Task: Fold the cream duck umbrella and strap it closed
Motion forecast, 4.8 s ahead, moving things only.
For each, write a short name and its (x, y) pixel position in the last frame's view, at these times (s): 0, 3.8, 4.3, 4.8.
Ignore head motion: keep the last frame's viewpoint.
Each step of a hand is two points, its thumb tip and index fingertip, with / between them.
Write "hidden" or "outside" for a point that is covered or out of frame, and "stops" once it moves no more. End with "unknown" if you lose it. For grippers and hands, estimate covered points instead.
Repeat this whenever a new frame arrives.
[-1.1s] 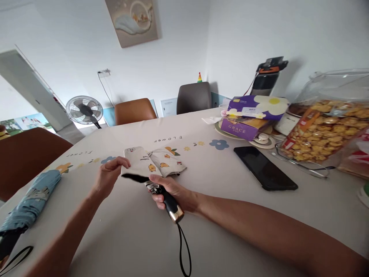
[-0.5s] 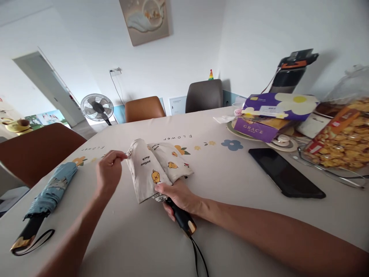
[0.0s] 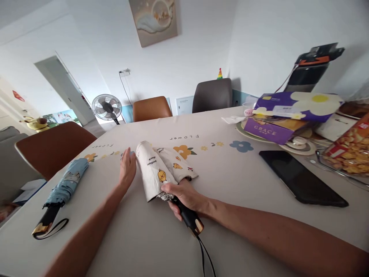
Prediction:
cream duck-print folding umbrella: (161, 178) (146, 208) (138, 189) (139, 191)
right hand: (163, 188)/(169, 194) (136, 192)/(150, 182) (165, 196)/(166, 201) (151, 212)/(156, 219)

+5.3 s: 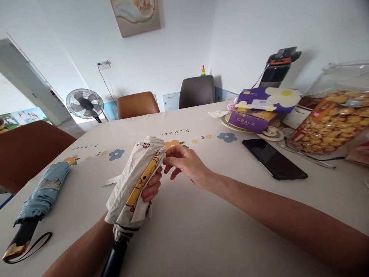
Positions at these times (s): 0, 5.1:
cream duck-print folding umbrella: (135, 190) (165, 204)
right hand: (163, 160)/(166, 158) (183, 181)/(167, 176)

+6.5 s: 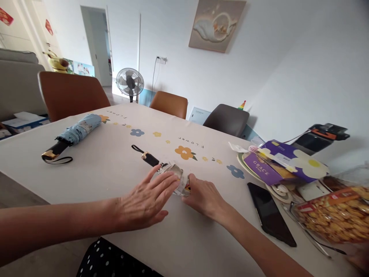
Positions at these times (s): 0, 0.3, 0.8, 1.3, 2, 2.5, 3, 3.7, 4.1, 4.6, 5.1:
cream duck-print folding umbrella: (178, 180) (176, 188) (177, 186) (183, 187) (178, 186) (180, 185) (184, 188) (197, 177) (178, 156) (179, 157) (180, 161)
left hand: (166, 199)/(180, 178) (164, 185)/(174, 176) (166, 176)/(168, 178) (172, 173)/(183, 170) (166, 179)/(171, 177) (163, 177)/(170, 177) (171, 174)/(178, 174) (175, 179)/(184, 167) (175, 168)/(177, 166) (177, 168)/(179, 165) (179, 178)/(181, 173)
right hand: (188, 196)/(189, 190) (189, 199)/(188, 194) (183, 195)/(187, 189) (184, 199)/(180, 190) (181, 196)/(183, 185) (181, 169)/(178, 170) (185, 167)/(188, 174) (193, 172)/(189, 174) (186, 166)/(178, 170) (185, 164)/(189, 181) (184, 162)/(184, 175)

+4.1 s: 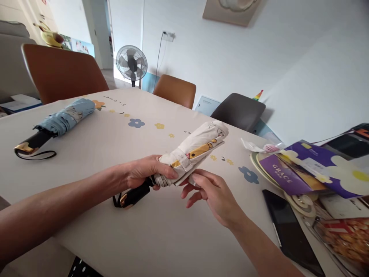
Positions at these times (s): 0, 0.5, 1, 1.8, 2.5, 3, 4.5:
cream duck-print folding umbrella: (183, 159) (184, 160) (186, 166) (185, 172) (184, 166) (182, 161) (200, 167)
left hand: (179, 176)/(181, 172) (181, 176)/(184, 169) (184, 189)/(186, 181) (184, 194)/(186, 186) (183, 168)/(181, 174) (183, 168)/(180, 154) (186, 221)/(189, 183)
right hand: (194, 173)/(183, 177) (192, 172)/(197, 193) (192, 169)/(190, 185) (191, 171)/(192, 188) (204, 162)/(198, 183) (197, 166)/(185, 169) (196, 177)/(191, 177)

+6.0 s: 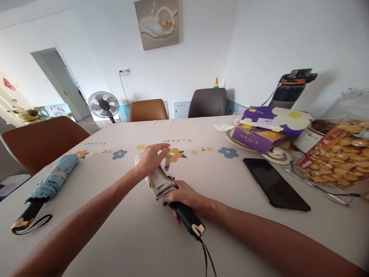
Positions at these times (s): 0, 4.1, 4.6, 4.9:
right hand: (165, 200)/(165, 196) (165, 184)/(162, 176) (166, 183)/(164, 175) (185, 157)/(185, 155)

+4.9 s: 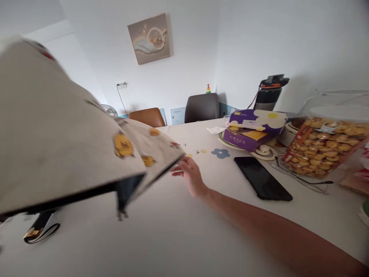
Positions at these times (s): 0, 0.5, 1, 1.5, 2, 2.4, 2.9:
cream duck-print folding umbrella: hidden (172, 172) (159, 163) (155, 164) (154, 165) (147, 162) (144, 162)
right hand: (179, 160)/(180, 158) (198, 136)/(194, 133) (164, 180)/(155, 172) (160, 186)/(151, 179) (185, 177)/(174, 168) (252, 164)/(258, 160) (254, 178)/(271, 175)

